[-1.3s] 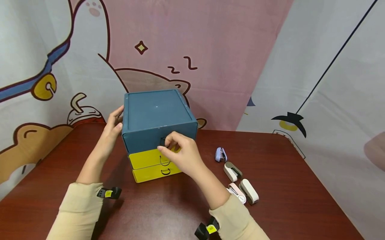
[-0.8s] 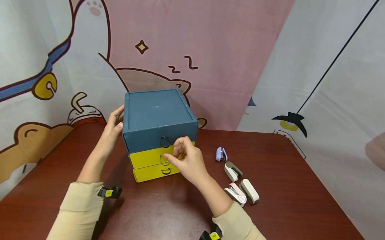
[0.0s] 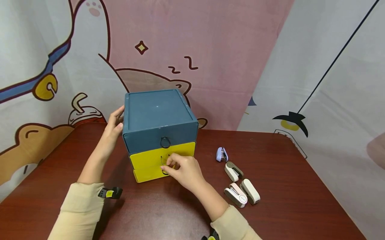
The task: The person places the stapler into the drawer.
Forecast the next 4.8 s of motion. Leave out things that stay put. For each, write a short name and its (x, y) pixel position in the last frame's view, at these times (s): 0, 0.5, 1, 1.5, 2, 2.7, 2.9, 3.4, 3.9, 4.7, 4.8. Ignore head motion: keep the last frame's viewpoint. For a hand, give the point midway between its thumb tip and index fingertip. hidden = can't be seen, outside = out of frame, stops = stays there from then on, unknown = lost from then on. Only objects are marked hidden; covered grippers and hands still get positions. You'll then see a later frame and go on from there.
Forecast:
yellow drawer: (163, 158) (165, 163) (167, 170) (168, 175) stops
right hand: (168, 169) (172, 179) (176, 194) (179, 207) (180, 204) (210, 184) (222, 180) (241, 179) (252, 181) (251, 188) (251, 188)

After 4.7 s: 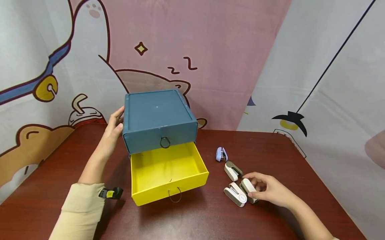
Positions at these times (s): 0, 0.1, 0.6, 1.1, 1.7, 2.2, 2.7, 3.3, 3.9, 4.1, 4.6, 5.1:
white and olive stapler: (249, 191) (249, 191) (249, 186) (246, 178) (236, 164) (217, 157) (197, 155) (188, 156) (187, 168) stops
right hand: (250, 188) (250, 188) (251, 183) (249, 174) (239, 160) (220, 151) (200, 150) (189, 153) (191, 159) (195, 158) (209, 152) (223, 155)

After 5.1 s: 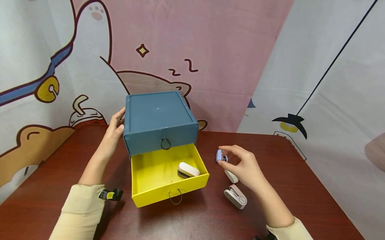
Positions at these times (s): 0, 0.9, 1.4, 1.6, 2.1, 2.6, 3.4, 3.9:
white and olive stapler: (232, 176) (232, 176) (233, 173) (233, 173) (234, 173) (234, 173) (232, 164) (227, 162)
right hand: (223, 156) (235, 165) (236, 169) (235, 171) (236, 171) (237, 171) (236, 163) (231, 161)

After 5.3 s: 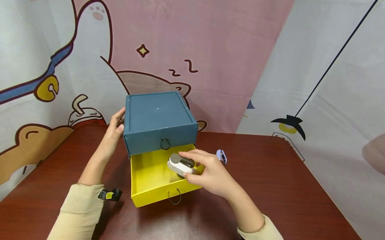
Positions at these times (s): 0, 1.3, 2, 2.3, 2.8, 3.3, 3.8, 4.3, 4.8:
white and olive stapler: (182, 165) (173, 177) stops
right hand: (185, 165) (180, 168) (212, 167) (220, 173) (230, 181) (235, 189) (237, 196) (238, 198) (238, 194)

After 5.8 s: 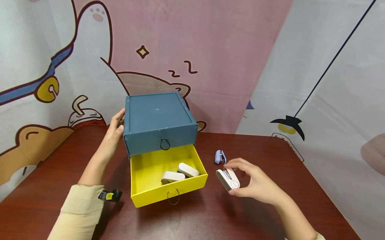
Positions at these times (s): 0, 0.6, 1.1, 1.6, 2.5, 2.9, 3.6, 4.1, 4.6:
pink and white stapler: (228, 179) (217, 173) (199, 171) (179, 169) (152, 168) (153, 174) (151, 179) stops
right hand: (230, 179) (220, 173) (202, 171) (181, 171) (153, 170) (152, 174) (163, 177) (178, 194) (177, 206)

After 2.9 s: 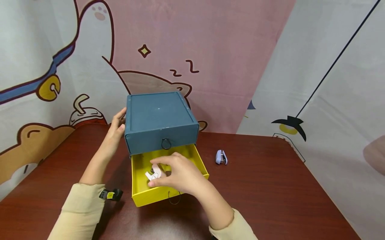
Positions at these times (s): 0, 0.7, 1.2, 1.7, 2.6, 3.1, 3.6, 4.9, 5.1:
yellow drawer: (169, 176) (169, 176) (169, 176) (169, 176) (167, 172) (164, 164) (163, 160) stops
right hand: (153, 173) (164, 177) (180, 194) (178, 206) (177, 194) (170, 172) (168, 167) (171, 183) (172, 188)

